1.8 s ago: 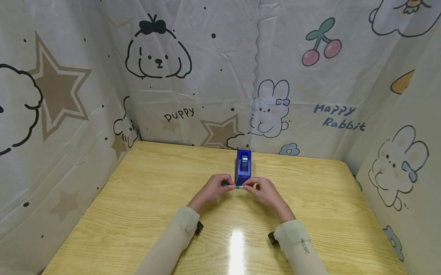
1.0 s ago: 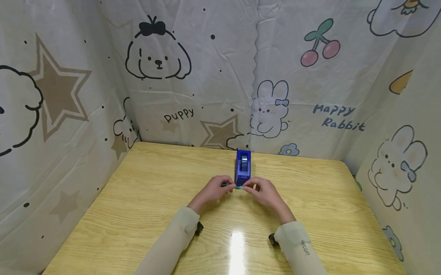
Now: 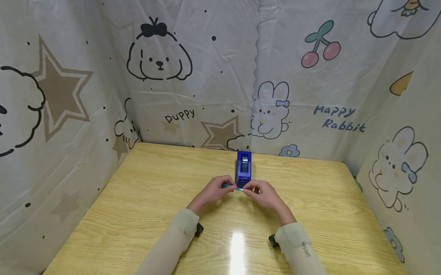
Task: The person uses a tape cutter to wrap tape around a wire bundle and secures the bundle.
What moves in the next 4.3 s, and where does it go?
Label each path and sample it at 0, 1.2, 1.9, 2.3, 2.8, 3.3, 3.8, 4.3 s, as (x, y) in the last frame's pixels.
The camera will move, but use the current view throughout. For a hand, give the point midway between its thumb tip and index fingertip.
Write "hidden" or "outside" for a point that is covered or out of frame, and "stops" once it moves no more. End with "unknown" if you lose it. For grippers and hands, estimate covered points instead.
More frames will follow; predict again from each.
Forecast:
right hand: (242, 189) (240, 190) (239, 191) (239, 191) (239, 191) (242, 191) (249, 190) (252, 189)

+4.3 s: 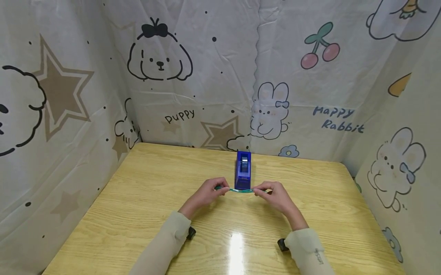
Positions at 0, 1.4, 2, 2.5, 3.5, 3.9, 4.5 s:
green wire bundle: (240, 191) (238, 195) (237, 200) (236, 202) stops
left hand: (228, 188) (224, 191) (222, 196) (221, 199) (221, 200) (221, 200) (214, 179)
right hand: (252, 189) (252, 193) (251, 199) (250, 202) (251, 204) (251, 204) (260, 195)

